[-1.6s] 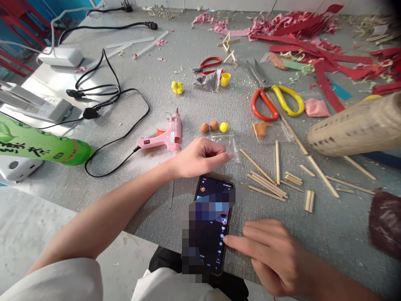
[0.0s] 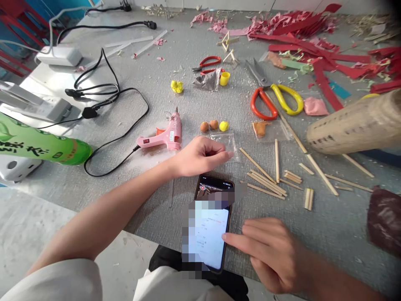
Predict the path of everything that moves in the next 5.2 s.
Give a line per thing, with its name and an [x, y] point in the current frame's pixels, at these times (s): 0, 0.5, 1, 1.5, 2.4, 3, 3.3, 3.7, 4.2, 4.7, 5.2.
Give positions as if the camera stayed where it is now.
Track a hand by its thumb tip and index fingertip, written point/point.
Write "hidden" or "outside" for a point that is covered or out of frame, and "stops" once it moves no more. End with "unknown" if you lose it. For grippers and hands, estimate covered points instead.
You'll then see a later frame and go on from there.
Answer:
right hand: [252, 247]/[226, 242] [247, 251]/[222, 237] [255, 217]/[242, 230] [252, 215]/[235, 224] [252, 223]/[228, 212] [265, 234]/[245, 236] [258, 249]/[238, 252] [248, 258]/[224, 253] [246, 254]/[221, 250] stops

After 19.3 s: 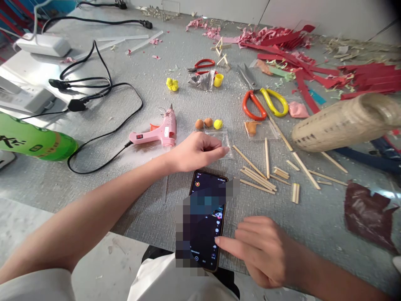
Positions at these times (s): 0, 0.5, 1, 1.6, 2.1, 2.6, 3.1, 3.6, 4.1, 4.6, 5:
right hand: [244, 247]/[219, 243] [244, 247]/[219, 242] [243, 247]/[218, 242] [244, 246]/[219, 241] [243, 247]/[219, 243] [243, 248]/[220, 243] [243, 248]/[220, 243] [243, 247]/[220, 244] [244, 247]/[219, 242] [259, 234]/[244, 246] [263, 222]/[269, 245]

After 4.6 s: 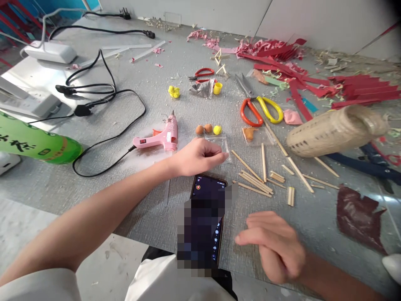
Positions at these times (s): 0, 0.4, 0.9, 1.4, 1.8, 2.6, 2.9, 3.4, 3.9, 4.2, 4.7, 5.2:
right hand: [256, 236]/[242, 246] [260, 223]/[265, 245] [258, 228]/[263, 249] [255, 230]/[260, 250] [258, 229]/[259, 251] [257, 228]/[256, 250] [255, 231]/[255, 251] [253, 231]/[253, 251] [253, 233]/[253, 252] [253, 232]/[252, 251] [250, 235]/[251, 251] [247, 235]/[245, 251]

